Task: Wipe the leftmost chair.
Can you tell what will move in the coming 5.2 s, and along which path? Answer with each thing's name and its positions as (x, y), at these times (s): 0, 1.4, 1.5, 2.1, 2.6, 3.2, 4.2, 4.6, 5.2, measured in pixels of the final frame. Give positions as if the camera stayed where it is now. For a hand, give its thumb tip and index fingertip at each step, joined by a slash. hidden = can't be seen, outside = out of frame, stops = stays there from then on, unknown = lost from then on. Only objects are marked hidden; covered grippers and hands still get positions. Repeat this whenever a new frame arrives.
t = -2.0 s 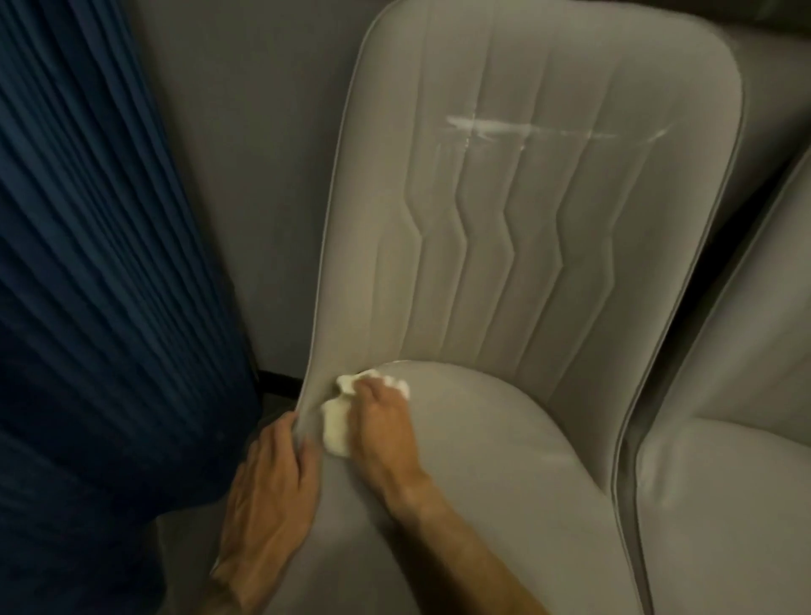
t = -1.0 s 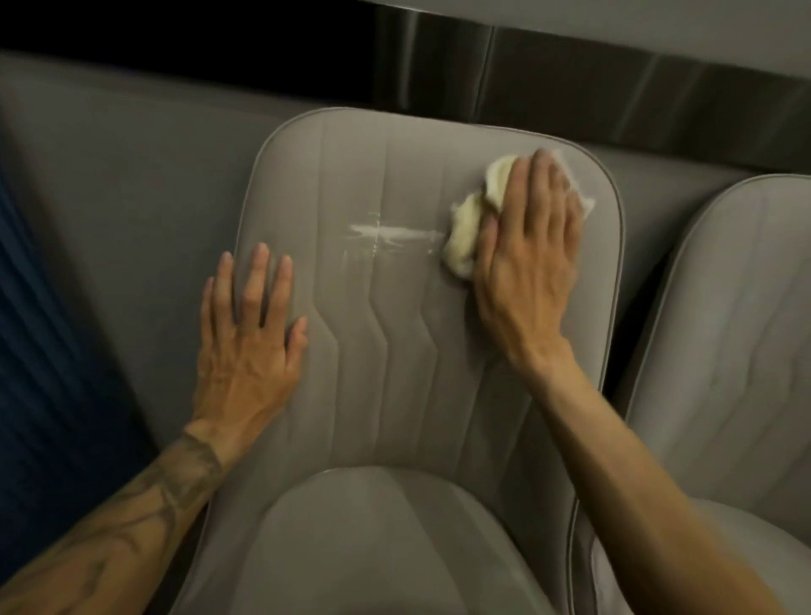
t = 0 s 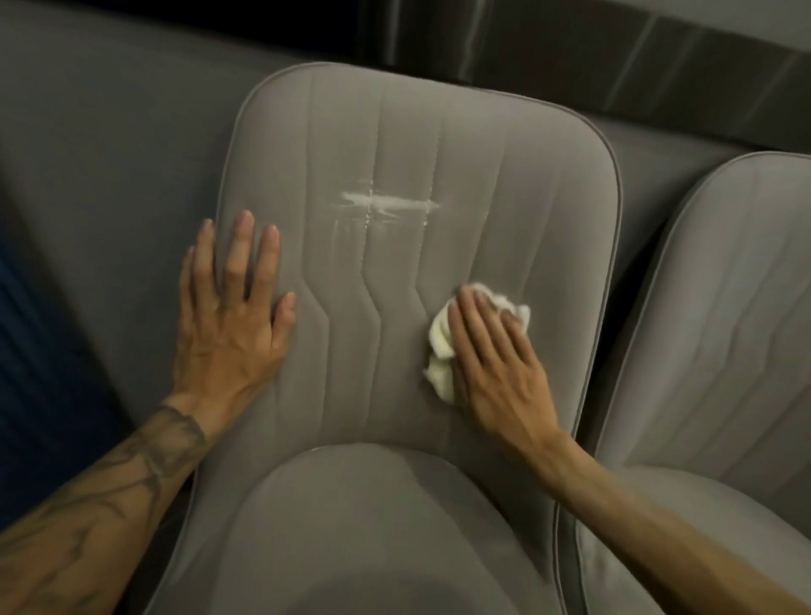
white cleaning rag: (469, 340) (442, 226) (484, 189) (397, 389) (384, 234) (380, 190) (288, 148) (287, 206) (338, 309)
left hand: (277, 289)/(254, 229) (280, 289)/(258, 228) (279, 289)/(257, 227) (281, 289)/(260, 228) (280, 287)/(259, 228) (277, 290)/(260, 229) (264, 290)/(252, 234) (250, 284)/(213, 225) (242, 303)/(213, 241)
right hand: (467, 351)/(467, 300) (440, 239)/(442, 182) (474, 192)/(505, 130) (395, 402)/(396, 356) (367, 244)/(391, 190) (371, 200)/(369, 139) (274, 152)/(286, 88) (274, 217)/(280, 156) (326, 322)/(328, 270)

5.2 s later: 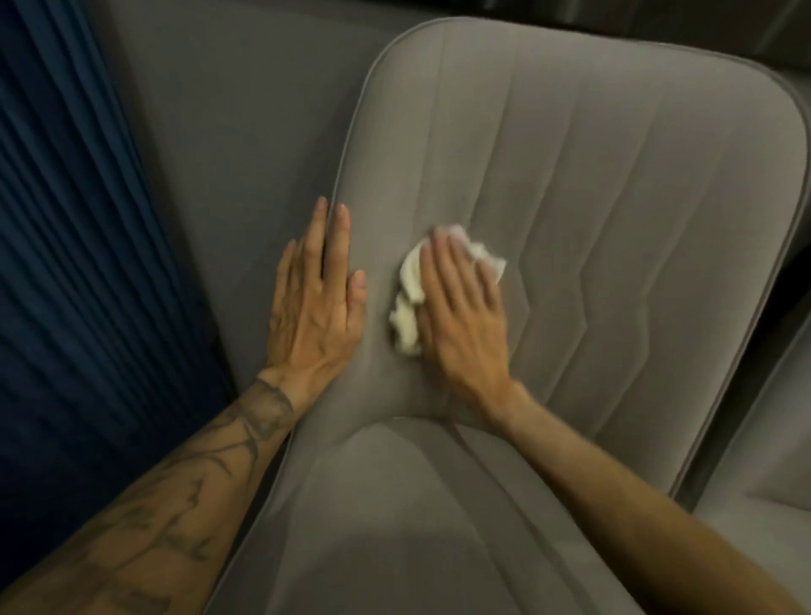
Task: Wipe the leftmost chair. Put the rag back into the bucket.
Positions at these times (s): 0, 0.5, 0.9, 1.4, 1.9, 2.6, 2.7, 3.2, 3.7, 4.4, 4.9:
white cleaning rag: (440, 285) (399, 315) (374, 280) (277, 512) outside hidden hidden hidden hidden hidden hidden
left hand: (351, 271)/(332, 209) (350, 269)/(329, 210) (290, 396)/(292, 335) (186, 613)/(202, 554) outside unknown
right hand: (425, 298)/(435, 245) (389, 328)/(400, 280) (366, 286)/(373, 234) (248, 525)/(253, 517) outside unknown

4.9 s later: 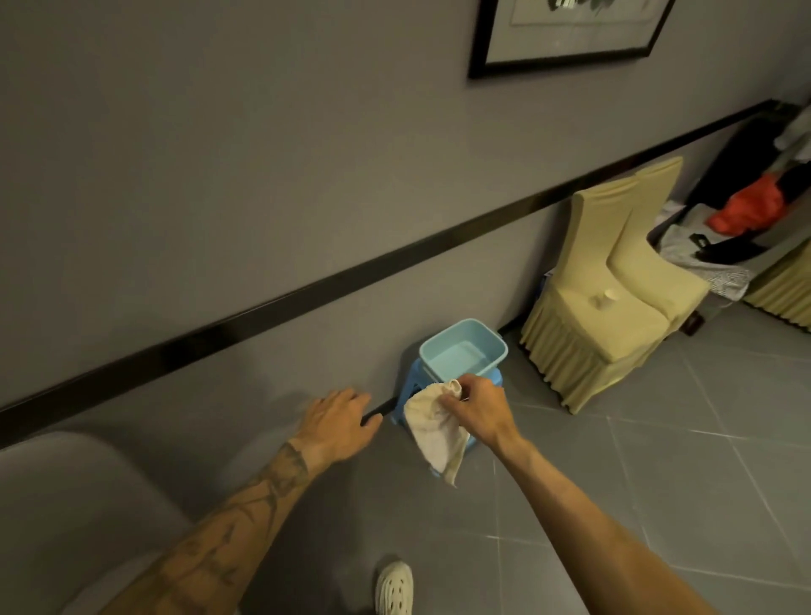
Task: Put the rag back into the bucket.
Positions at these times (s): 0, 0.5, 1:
white cleaning rag: (437, 427) (480, 320) (456, 349)
left hand: (379, 413)/(366, 400) (426, 329)/(413, 326) (432, 361)/(418, 362)
right hand: (443, 398)/(448, 401) (482, 302)/(486, 306) (454, 338)/(457, 340)

